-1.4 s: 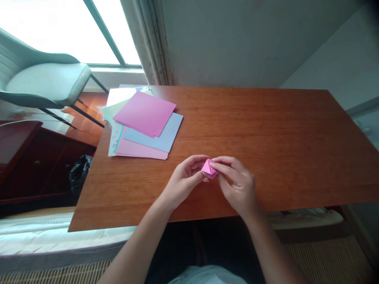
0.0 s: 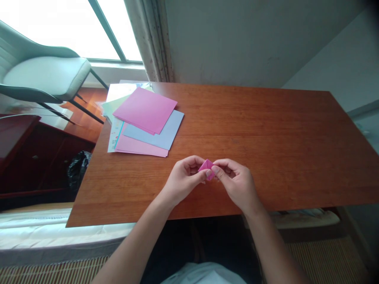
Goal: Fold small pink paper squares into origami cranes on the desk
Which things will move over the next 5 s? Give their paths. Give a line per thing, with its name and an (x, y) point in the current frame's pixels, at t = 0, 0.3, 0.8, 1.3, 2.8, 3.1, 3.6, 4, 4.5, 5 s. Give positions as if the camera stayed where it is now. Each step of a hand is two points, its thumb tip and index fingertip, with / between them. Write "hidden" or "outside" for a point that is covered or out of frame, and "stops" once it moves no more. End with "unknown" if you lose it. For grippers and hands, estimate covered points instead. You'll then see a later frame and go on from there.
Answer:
small folded pink origami paper: (207, 168) (210, 169) (214, 170) (216, 166) (217, 165) (218, 165) (216, 166) (217, 166) (218, 166) (220, 165)
left hand: (215, 172)/(210, 170) (216, 170)/(213, 169) (213, 169)/(214, 171) (211, 176)/(217, 174) (213, 172)/(212, 171) (213, 171)/(214, 170) (213, 166)/(210, 169) (213, 161)/(210, 164) (212, 165)/(213, 167) (212, 171)/(213, 173)
right hand: (212, 168)/(210, 168) (215, 169)/(213, 168) (217, 168)/(217, 166) (220, 165)/(220, 168) (223, 171)/(216, 167) (222, 173)/(216, 169) (221, 166)/(219, 170) (220, 164)/(220, 167) (226, 166)/(221, 168) (228, 170)/(222, 169)

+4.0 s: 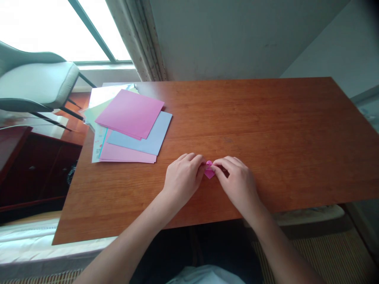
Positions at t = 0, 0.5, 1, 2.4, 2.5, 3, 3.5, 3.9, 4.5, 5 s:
left hand: (205, 165)/(203, 167) (204, 169)/(205, 170) (205, 175)/(206, 177) (208, 166)/(205, 170) (208, 166)/(205, 170) (210, 168)/(208, 169) (213, 171)/(215, 168) (212, 171)/(208, 169) (212, 170)/(204, 161) (210, 169)/(207, 164)
right hand: (213, 167)/(213, 170) (218, 169)/(214, 172) (221, 173)/(215, 172) (214, 163)/(220, 170) (215, 163)/(220, 170) (219, 164)/(218, 169) (218, 171)/(218, 173) (216, 170)/(213, 171) (215, 169)/(213, 174) (209, 169)/(209, 169)

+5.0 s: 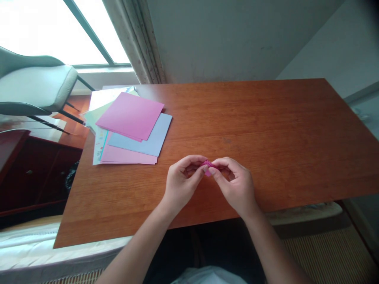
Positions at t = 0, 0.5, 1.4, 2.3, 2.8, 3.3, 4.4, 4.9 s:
small folded pink origami paper: (208, 167) (208, 170) (203, 159) (208, 174) (210, 179) (211, 177) (208, 172) (213, 167)
left hand: (210, 168)/(207, 164) (210, 169)/(207, 172) (204, 162)/(203, 154) (212, 168)/(210, 167) (216, 175)/(214, 176) (213, 173)/(213, 173) (210, 166)/(214, 167) (215, 169)/(212, 172)
right hand: (209, 169)/(209, 169) (210, 169)/(211, 169) (211, 174)/(202, 167) (219, 171)/(214, 166) (214, 183)/(211, 187) (214, 183)/(211, 182) (211, 173)/(216, 171) (214, 171)/(213, 167)

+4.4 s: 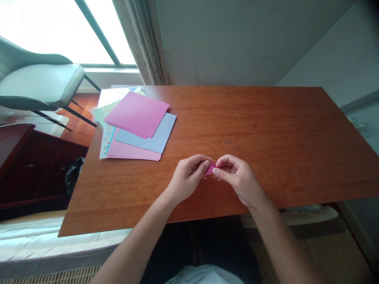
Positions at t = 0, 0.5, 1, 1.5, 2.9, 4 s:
left hand: (212, 163)/(215, 165) (217, 165)/(214, 169) (216, 165)/(213, 170) (215, 163)/(211, 170) (217, 166)/(212, 172) (215, 171)/(211, 170)

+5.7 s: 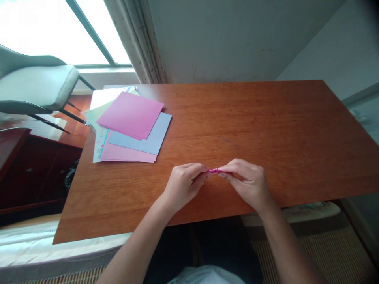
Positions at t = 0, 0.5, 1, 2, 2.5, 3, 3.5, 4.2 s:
small folded pink origami paper: (214, 170) (215, 168) (214, 168) (216, 166) (222, 163) (218, 165) (217, 163) (222, 157)
left hand: (208, 172)/(208, 178) (208, 172)/(214, 166) (205, 170)/(211, 169) (201, 167)/(206, 168) (200, 166)/(201, 166) (201, 166)/(204, 165) (199, 163)/(203, 163) (195, 160)/(199, 157)
right hand: (220, 175)/(217, 173) (222, 172)/(217, 169) (219, 171)/(214, 167) (233, 166)/(231, 169) (244, 165)/(245, 166) (236, 170)/(237, 170) (234, 170)/(233, 171) (236, 166)/(235, 167)

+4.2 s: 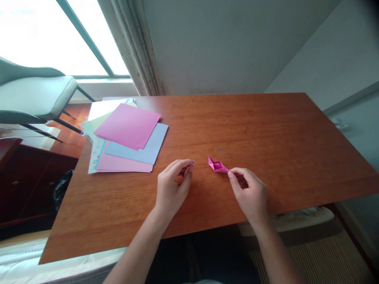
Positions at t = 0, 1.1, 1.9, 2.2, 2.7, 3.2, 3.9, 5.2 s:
small folded pink origami paper: (217, 166) (207, 171) (204, 175) (209, 174) (206, 177) (207, 177) stops
left hand: (192, 169)/(195, 166) (208, 178)/(207, 164) (202, 178)/(205, 170) (200, 175)/(205, 175) (201, 177)/(205, 178) (202, 177)/(204, 179) (200, 178)/(203, 177) (196, 178)/(200, 179)
right hand: (231, 174)/(230, 175) (220, 178)/(221, 179) (217, 180)/(217, 182) (224, 178)/(221, 178) (213, 177)/(209, 177) (211, 178)/(207, 178) (220, 179)/(217, 179) (226, 180)/(223, 183)

